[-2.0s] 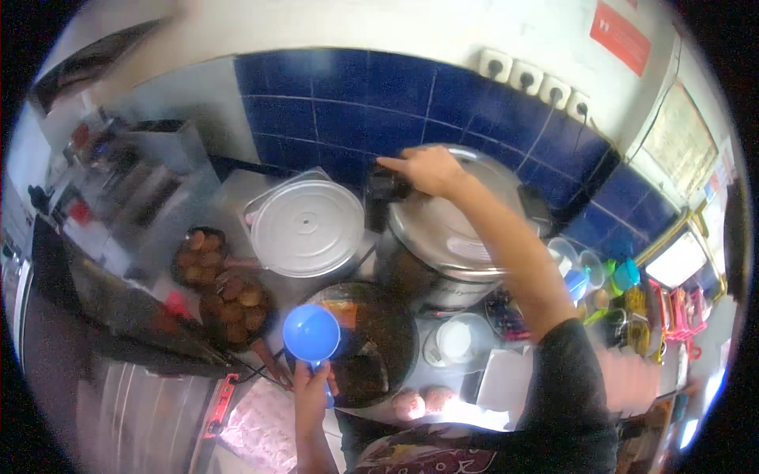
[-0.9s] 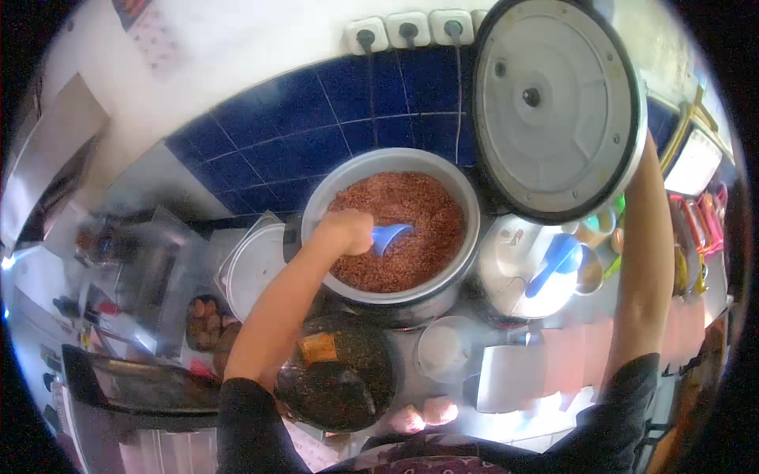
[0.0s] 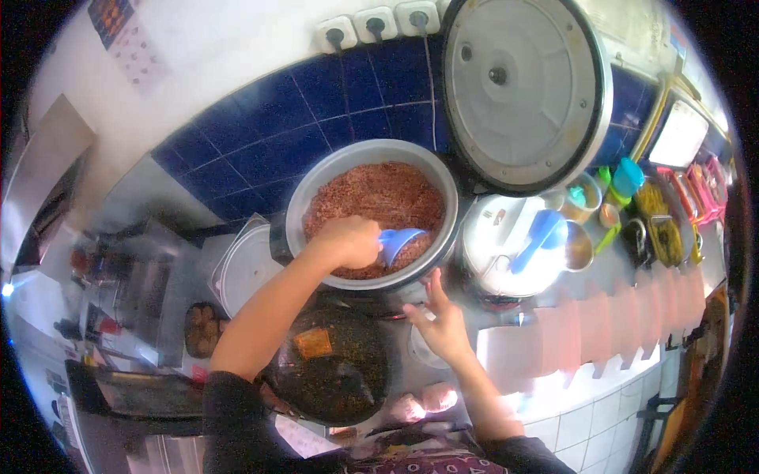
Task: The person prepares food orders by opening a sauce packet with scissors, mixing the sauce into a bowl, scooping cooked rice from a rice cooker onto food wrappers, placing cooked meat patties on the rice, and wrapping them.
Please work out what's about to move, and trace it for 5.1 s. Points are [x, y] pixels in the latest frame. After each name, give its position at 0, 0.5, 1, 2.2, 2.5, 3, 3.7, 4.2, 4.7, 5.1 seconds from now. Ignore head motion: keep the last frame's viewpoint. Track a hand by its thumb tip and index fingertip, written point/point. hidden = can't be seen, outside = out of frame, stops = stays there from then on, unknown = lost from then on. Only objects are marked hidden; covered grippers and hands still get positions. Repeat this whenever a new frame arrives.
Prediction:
blue plastic rice scoop: [398, 243] [379, 210] [397, 245] [394, 250] [390, 249] [377, 224] [320, 464] [319, 443] [328, 444] [325, 443]
left hand: [375, 245]/[369, 239] [363, 216]/[364, 195] [380, 248]/[384, 237] [376, 256]/[387, 243] [375, 256]/[381, 247] [348, 239]/[351, 249] outside outside/[296, 473] [329, 473]/[309, 467] outside/[309, 467]
right hand: [410, 309]/[442, 271] [412, 314]/[438, 272] [412, 315]/[438, 271] [415, 316]/[438, 271] [417, 317]/[439, 272] [419, 317]/[437, 269] [363, 462]/[347, 453] [332, 441]/[337, 438] [328, 444]/[333, 433] [349, 463]/[329, 452]

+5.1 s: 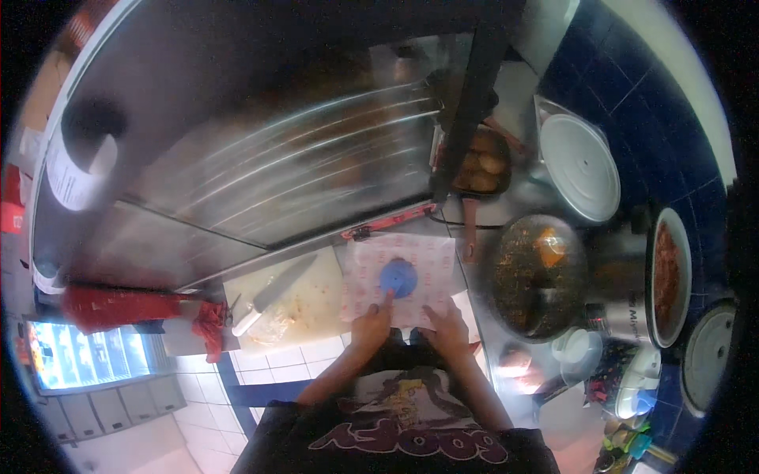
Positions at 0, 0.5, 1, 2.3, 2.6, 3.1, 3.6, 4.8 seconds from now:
blue plastic rice scoop: [397, 278] [386, 276] [672, 266] [666, 305] stops
left hand: [388, 313]/[389, 291] [371, 309]/[369, 286] [674, 291]/[678, 250] [363, 286]/[358, 273] [400, 253]/[403, 239] [399, 251]/[399, 243] [404, 284]/[406, 270] [392, 292]/[395, 278]
right hand: [423, 332]/[427, 306] [421, 319]/[418, 310] [405, 308]/[405, 297] [429, 298]/[436, 287] [396, 313]/[396, 295] [397, 309]/[396, 288] [399, 312]/[400, 291] [406, 316]/[406, 298]

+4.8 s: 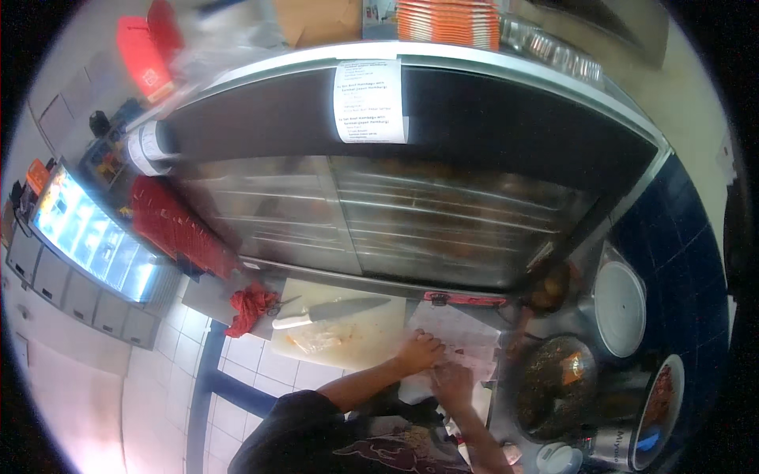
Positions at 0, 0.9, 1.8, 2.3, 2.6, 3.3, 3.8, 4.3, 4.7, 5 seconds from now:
white paper rice wrapper with red print: [448, 352] [449, 349] [445, 365] [444, 360] [444, 354] [447, 354] [493, 387] outside hidden hidden
left hand: [434, 358]/[442, 348] [439, 361]/[445, 353] [420, 363]/[426, 358] [419, 358]/[417, 357] [428, 344]/[424, 343] [428, 356]/[431, 348] [463, 386]/[474, 383] outside outside outside
right hand: [436, 382]/[442, 368] [429, 374]/[439, 361] [468, 374]/[468, 366] [464, 370]/[466, 367] [463, 356]/[467, 355] [456, 369]/[462, 357] [510, 383]/[491, 371] outside unknown

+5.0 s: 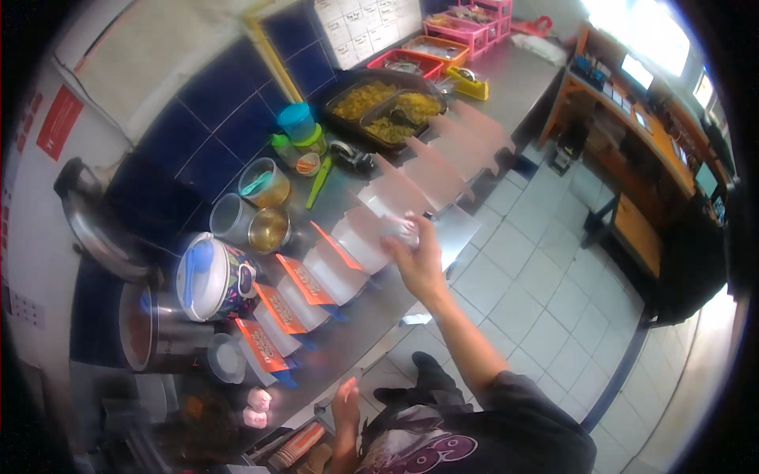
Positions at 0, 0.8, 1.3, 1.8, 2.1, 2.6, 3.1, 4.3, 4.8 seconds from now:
blue plastic rice scoop: [145, 303] [145, 303] [145, 303] [152, 300] [137, 304] [157, 322] [159, 331] [156, 337] [127, 352]
left hand: [354, 389]/[352, 380] [349, 429]/[345, 425] [192, 442]/[193, 437] [157, 305]/[152, 301] [137, 318]/[132, 311] [152, 332]/[154, 331] [151, 344]/[156, 343] [149, 344]/[153, 340] [128, 369]/[135, 375]
right hand: [388, 238]/[406, 218] [365, 189]/[364, 178] [265, 253]/[268, 229] [233, 404]/[233, 390] [200, 375]/[199, 355] [173, 364]/[170, 327] [172, 363]/[172, 328] [179, 362]/[171, 329] [183, 364]/[179, 349]

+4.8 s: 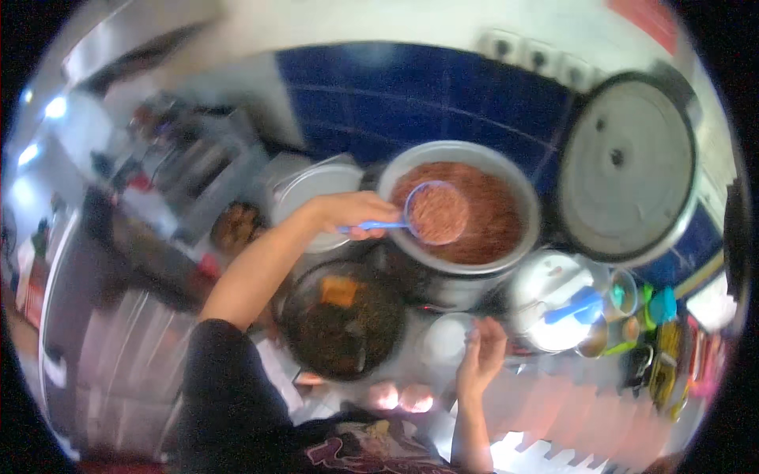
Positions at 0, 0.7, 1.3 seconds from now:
blue plastic rice scoop: [432, 214] [251, 391] [264, 385]
left hand: [398, 218]/[391, 233] [257, 410]/[246, 400] [275, 409]/[261, 393]
right hand: [469, 336]/[484, 321] [301, 394]/[307, 394] [303, 392]/[309, 394]

